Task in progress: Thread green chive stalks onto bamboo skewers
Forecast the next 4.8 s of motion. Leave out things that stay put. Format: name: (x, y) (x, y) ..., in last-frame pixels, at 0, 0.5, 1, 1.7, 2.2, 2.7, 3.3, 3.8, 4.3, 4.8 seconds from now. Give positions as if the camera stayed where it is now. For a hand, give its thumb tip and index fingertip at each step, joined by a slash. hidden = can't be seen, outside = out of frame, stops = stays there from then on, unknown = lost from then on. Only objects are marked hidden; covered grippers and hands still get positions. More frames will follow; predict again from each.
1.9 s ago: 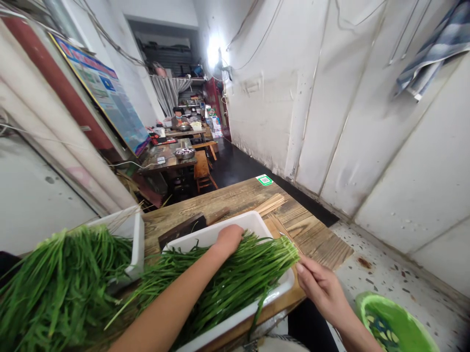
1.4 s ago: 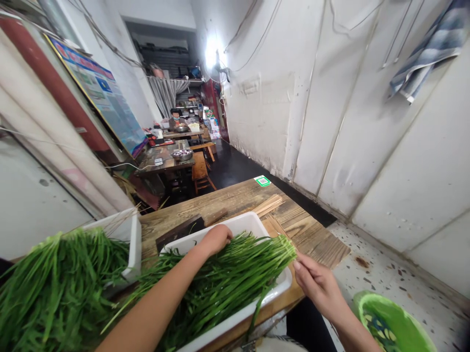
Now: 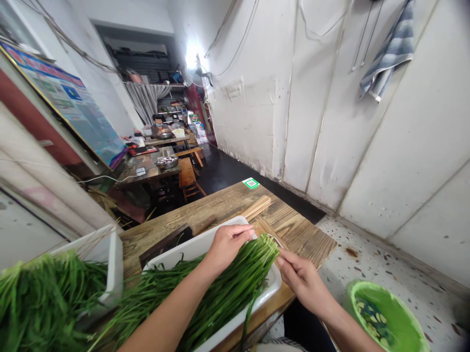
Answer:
left hand: (253, 232)/(256, 227) (254, 231)/(256, 227) (254, 230)/(257, 227) (256, 235)/(261, 232) (255, 234)/(260, 231) (255, 229)/(258, 230) (254, 229)/(256, 241) (254, 230)/(259, 237) (256, 235)/(264, 235) (234, 242)/(236, 245)
right hand: (276, 260)/(264, 252) (276, 261)/(263, 254) (276, 260)/(264, 254) (276, 260)/(265, 255) (274, 260)/(263, 253) (276, 262)/(265, 258) (276, 262)/(265, 258) (276, 262)/(264, 257) (274, 258)/(263, 254) (285, 274)/(274, 268)

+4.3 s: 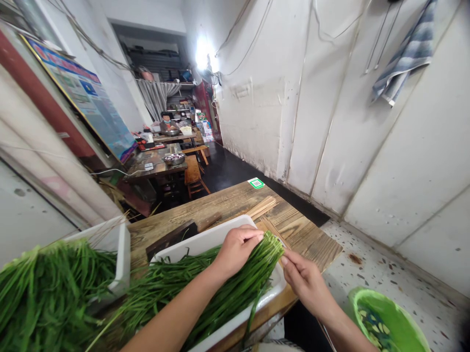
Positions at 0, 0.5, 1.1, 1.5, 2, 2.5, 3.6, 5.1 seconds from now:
left hand: (263, 235)/(271, 235) (239, 241)/(240, 243) (244, 230)/(249, 232) (260, 229)/(264, 223) (265, 231)/(265, 226) (263, 232)/(264, 226) (263, 232)/(264, 227) (233, 238)/(238, 236)
right hand: (281, 259)/(269, 254) (291, 275)/(280, 269) (289, 267)/(275, 258) (283, 259)/(271, 252) (283, 259)/(271, 253) (283, 261)/(271, 255) (283, 261)/(271, 252) (292, 276)/(278, 265)

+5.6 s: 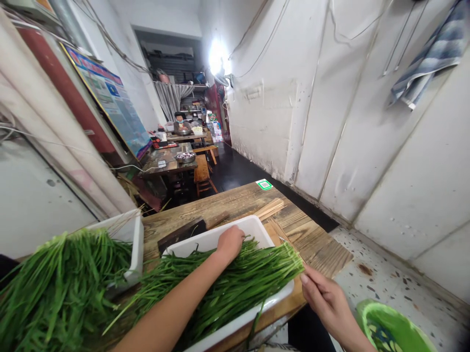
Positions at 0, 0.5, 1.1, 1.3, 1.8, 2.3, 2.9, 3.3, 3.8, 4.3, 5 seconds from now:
left hand: (244, 238)/(246, 242) (253, 228)/(257, 230) (258, 224)/(261, 222) (263, 223)/(262, 227) (266, 219)/(266, 223) unknown
right hand: (300, 279)/(287, 265) (301, 276)/(288, 268) (301, 273)/(289, 268) (301, 275)/(288, 266) (302, 276)/(288, 265) (302, 276)/(293, 281) (302, 275)/(291, 277) (300, 269)/(287, 264) (299, 269)/(286, 259) (299, 268)/(286, 258) (299, 269)/(285, 263)

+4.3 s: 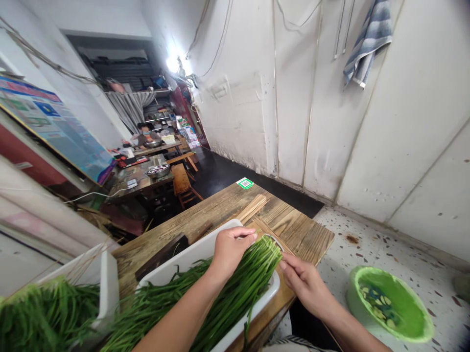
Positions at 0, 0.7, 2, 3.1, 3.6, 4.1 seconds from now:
left hand: (257, 235)/(257, 231) (258, 236)/(258, 233) (257, 243)/(261, 239) (256, 239)/(258, 232) (258, 245)/(261, 238) (256, 242)/(262, 239)
right hand: (280, 264)/(267, 257) (279, 265)/(268, 262) (280, 267)/(268, 268) (280, 268)/(269, 270) (280, 268)/(272, 274) (279, 268)/(270, 274)

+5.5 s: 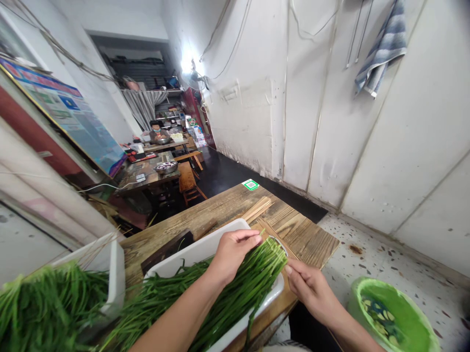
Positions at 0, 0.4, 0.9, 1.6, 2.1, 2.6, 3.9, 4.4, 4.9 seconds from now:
bamboo skewer threaded with green chives: (254, 274) (254, 275) (255, 275) (254, 275) (252, 272) (249, 273) (263, 277) (256, 278) (255, 277)
left hand: (263, 237)/(262, 232) (265, 240)/(263, 234) (263, 236)/(264, 232) (264, 238)/(263, 233) (260, 245)/(265, 238) (262, 243)/(265, 250) (248, 242)/(251, 241) (262, 235)/(263, 231) (263, 236)/(266, 236)
right hand: (285, 267)/(282, 282) (285, 268)/(281, 282) (286, 268)/(283, 282) (285, 270)/(277, 276) (285, 270)/(281, 283) (288, 273)/(278, 279) (293, 276)/(283, 266) (281, 269)/(272, 263) (282, 268)/(271, 263)

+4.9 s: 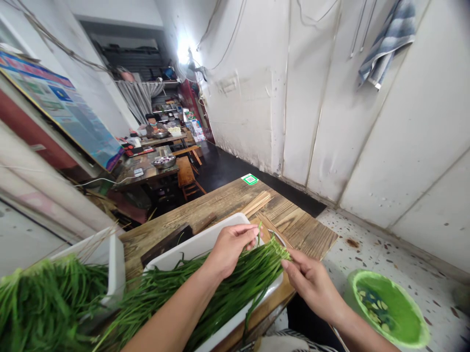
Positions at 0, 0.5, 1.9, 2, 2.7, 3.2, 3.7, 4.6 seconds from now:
left hand: (262, 230)/(265, 231) (262, 230)/(265, 233) (237, 227)/(241, 224) (233, 232)/(237, 233) (238, 239)/(241, 234) (248, 225)/(253, 222) (262, 227)/(265, 227) (260, 228)/(262, 225)
right hand: (280, 262)/(270, 257) (280, 264)/(269, 256) (285, 271)/(274, 264) (288, 276)/(277, 266) (288, 272)/(276, 264) (283, 264)/(273, 262) (279, 260)/(272, 260) (280, 261)/(273, 260)

